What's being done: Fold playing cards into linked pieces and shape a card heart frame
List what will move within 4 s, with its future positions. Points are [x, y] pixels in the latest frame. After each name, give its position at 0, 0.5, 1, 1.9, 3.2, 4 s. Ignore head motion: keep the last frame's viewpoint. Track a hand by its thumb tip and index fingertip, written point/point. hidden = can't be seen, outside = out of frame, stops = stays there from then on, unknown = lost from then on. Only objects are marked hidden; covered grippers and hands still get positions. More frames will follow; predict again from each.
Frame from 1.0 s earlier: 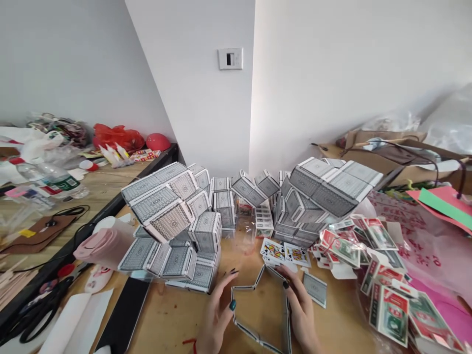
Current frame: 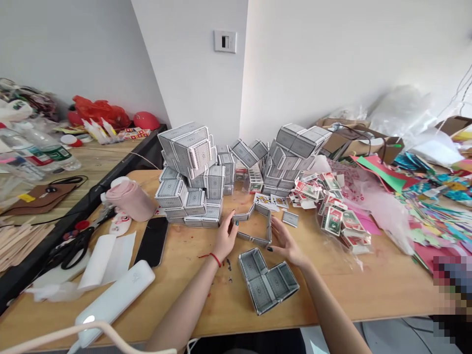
linked playing-card heart frame: [253, 224] [252, 225] [250, 221] [250, 218] [249, 246] [246, 249]
heart-shaped playing-card box: [266, 282] [266, 282] [266, 282] [269, 281] [310, 246] [310, 246]
left hand: [237, 225]/[236, 213] [245, 235]/[241, 217] [241, 233]/[236, 215] [246, 242]/[254, 234] [228, 220]/[240, 226] [232, 227]/[236, 231]
right hand: [271, 247]/[273, 219] [261, 249]/[262, 227] [264, 251]/[263, 215] [292, 276]/[275, 273] [276, 227]/[261, 225] [258, 228]/[251, 234]

